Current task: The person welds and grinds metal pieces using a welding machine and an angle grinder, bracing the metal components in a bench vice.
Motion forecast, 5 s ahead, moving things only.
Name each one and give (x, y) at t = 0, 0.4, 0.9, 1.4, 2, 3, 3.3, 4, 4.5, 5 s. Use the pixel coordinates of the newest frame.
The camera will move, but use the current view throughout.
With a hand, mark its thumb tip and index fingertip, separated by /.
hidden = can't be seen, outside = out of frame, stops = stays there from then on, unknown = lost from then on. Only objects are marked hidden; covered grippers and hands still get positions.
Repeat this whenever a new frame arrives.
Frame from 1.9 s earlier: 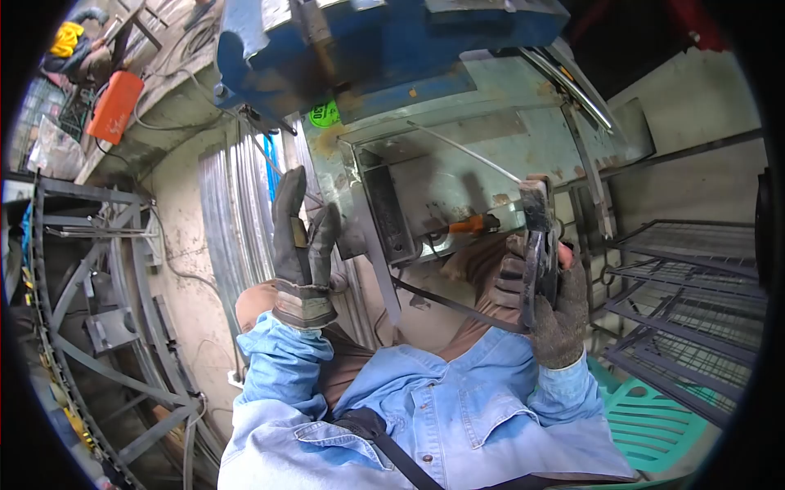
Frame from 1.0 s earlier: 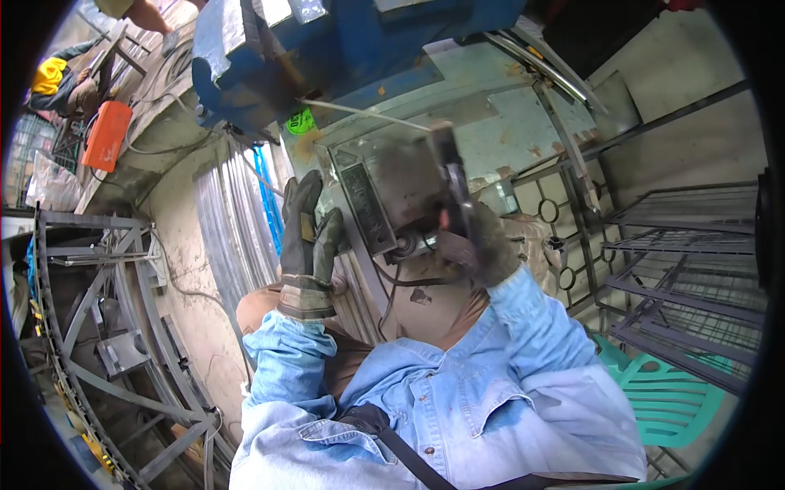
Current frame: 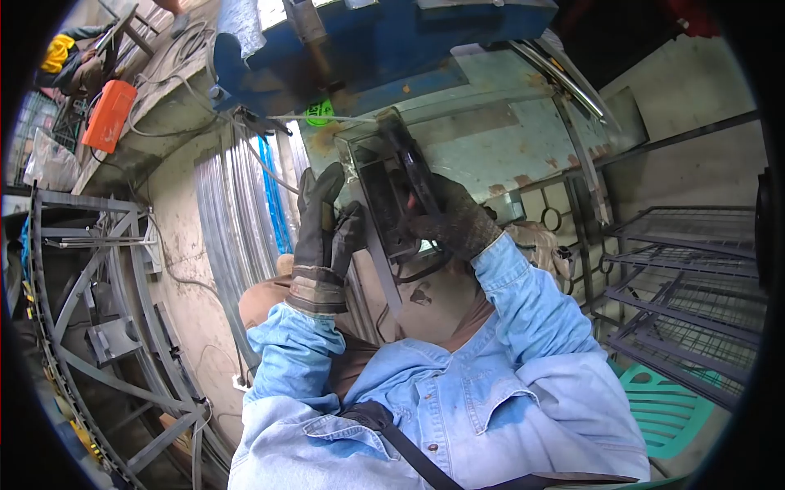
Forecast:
welding electrode holder with rod: (408, 162) (406, 160) (390, 159) (392, 150) (390, 157) (391, 153) (403, 149) (396, 147) (388, 148) (378, 153)
right hand: (407, 223)/(411, 203) (406, 221)/(404, 194) (392, 220)/(392, 183) (393, 216)/(391, 179) (391, 218)/(387, 175) (395, 220)/(390, 177) (402, 213)/(400, 173) (400, 218)/(393, 170) (398, 215)/(391, 175) (393, 226)/(384, 184)

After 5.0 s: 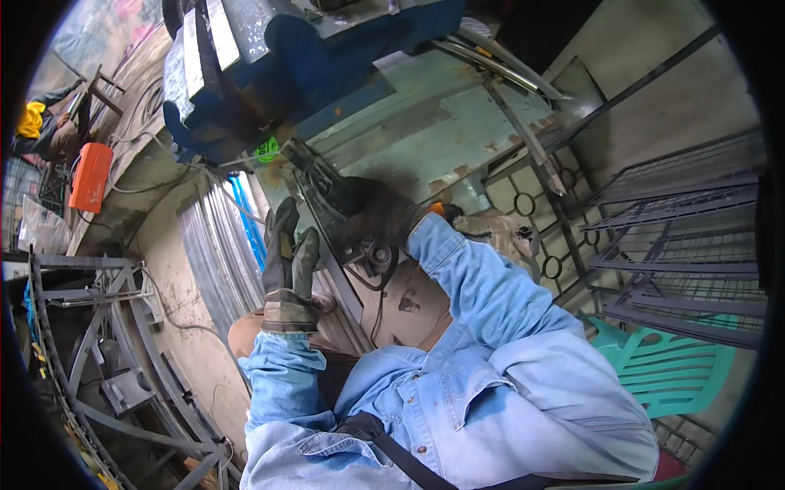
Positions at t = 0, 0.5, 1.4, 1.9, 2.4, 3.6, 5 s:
welding electrode holder with rod: (319, 176) (318, 178) (334, 178) (331, 178) (338, 174) (341, 172) (374, 155)
right hand: (344, 240)/(331, 204) (331, 237)/(328, 196) (337, 238)/(337, 203) (337, 236)/(336, 203) (340, 235)/(340, 200) (341, 221)/(344, 197) (378, 178)/(369, 181)

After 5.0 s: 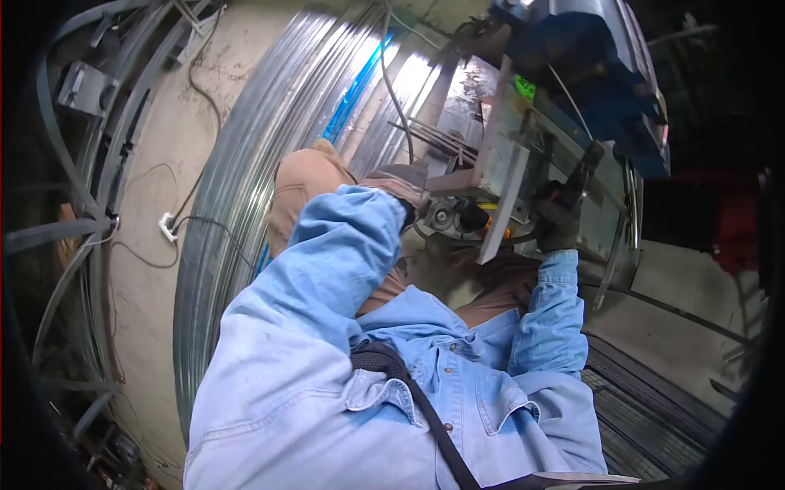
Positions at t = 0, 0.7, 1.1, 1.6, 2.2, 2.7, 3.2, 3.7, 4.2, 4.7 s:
welding electrode holder with rod: (578, 181) (568, 174) (559, 176) (565, 173) (572, 178) (576, 179) (571, 176) (571, 174) (582, 199) (587, 187)
right hand: (565, 193)/(551, 185) (536, 192)/(537, 190) (532, 198)/(536, 189) (530, 201)/(540, 181) (537, 204)/(542, 185) (548, 202)/(547, 182) (537, 203)/(542, 186) (536, 203)/(540, 188) (539, 208)/(546, 202) (542, 204)/(548, 198)

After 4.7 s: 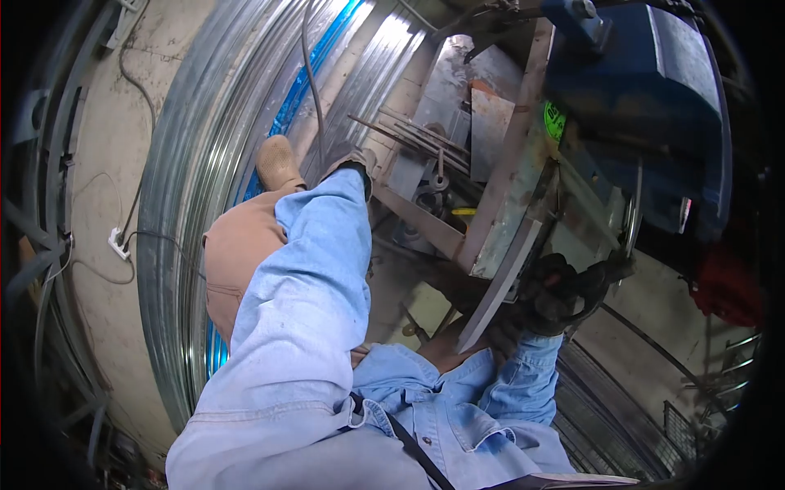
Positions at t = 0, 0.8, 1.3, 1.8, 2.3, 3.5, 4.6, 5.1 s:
welding electrode holder with rod: (596, 281) (582, 280) (572, 276) (565, 263) (512, 354) (614, 330) (606, 288) (605, 286)
left hand: (370, 166)/(365, 152) (399, 137)/(394, 124) (399, 122)/(396, 108) (405, 91)/(401, 71) (451, 174)/(448, 148) (525, 269)/(555, 201) (532, 254)/(551, 195) (528, 252)/(548, 195)
right hand: (541, 289)/(548, 278) (522, 278)/(532, 268) (522, 278)/(531, 270) (536, 289)/(536, 274) (511, 360)/(511, 349) (585, 360)/(606, 330) (590, 332)/(624, 292) (585, 332)/(623, 292)

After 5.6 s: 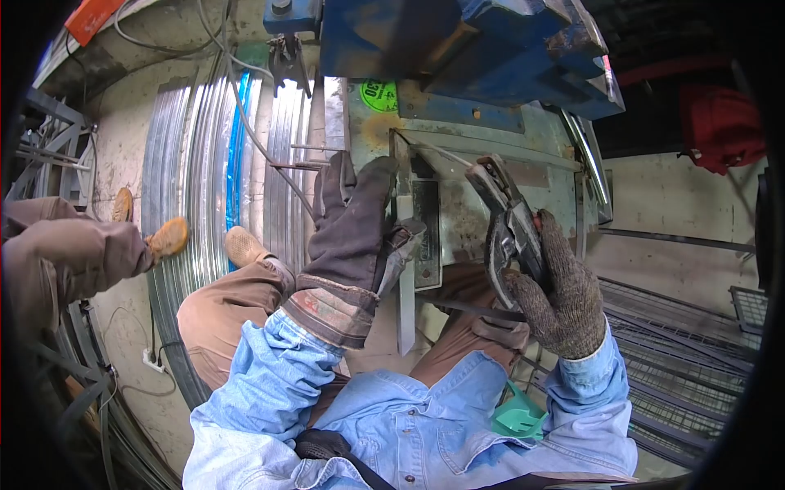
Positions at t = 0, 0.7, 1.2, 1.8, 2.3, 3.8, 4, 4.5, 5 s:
welding electrode holder with rod: (512, 217) (518, 213) (521, 212) (520, 216) (509, 220) (518, 260) (518, 254) (527, 247) (518, 220)
gray flat metal bar: (405, 243) (405, 243) (405, 242) (405, 242) (405, 242) (398, 250) (398, 251) (405, 259) (406, 242)
left hand: (410, 227)/(385, 166) (410, 228)/(390, 167) (413, 231)/(388, 174) (413, 231)/(394, 171) (408, 223)/(391, 164) (414, 159)/(407, 137) (418, 156)/(410, 133) (412, 154)/(404, 126) (408, 224)/(403, 172)
right hand: (517, 281)/(542, 211) (521, 281)/(544, 209) (523, 280)/(545, 208) (526, 283)/(551, 214) (513, 288)/(536, 217) (512, 315)/(541, 243) (513, 312)/(543, 241) (510, 326)/(524, 283) (529, 283)/(551, 215)

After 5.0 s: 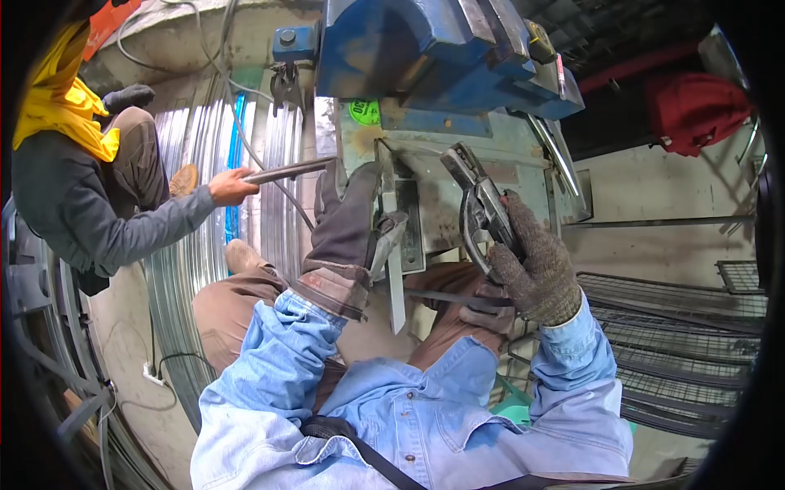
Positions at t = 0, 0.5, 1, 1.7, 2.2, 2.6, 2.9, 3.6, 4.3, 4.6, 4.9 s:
welding electrode holder with rod: (481, 200) (476, 196) (475, 193) (475, 194) (474, 201) (505, 218) (504, 232) (504, 236) (501, 257) (502, 254) (496, 252)
gray flat metal bar: (392, 238) (393, 235) (392, 236) (393, 235) (395, 249) (393, 237) (394, 236) (404, 233) (419, 261) stops
left hand: (393, 217)/(386, 173) (395, 214)/(387, 168) (394, 222)/(381, 172) (389, 215)/(380, 172) (397, 224)/(382, 179) (393, 205)/(370, 171) (388, 223)/(377, 163) (404, 229)/(372, 166) (422, 323)/(419, 272) (419, 326)/(414, 273) (415, 326)/(416, 272)
right hand: (496, 251)/(509, 194) (490, 249)/(502, 193) (496, 244)/(504, 187) (494, 245)/(502, 186) (488, 247)/(494, 191) (482, 274)/(495, 242) (494, 271)/(511, 233) (494, 271)/(508, 236) (504, 275)/(495, 249) (499, 268)/(498, 246) (484, 268)/(493, 247)

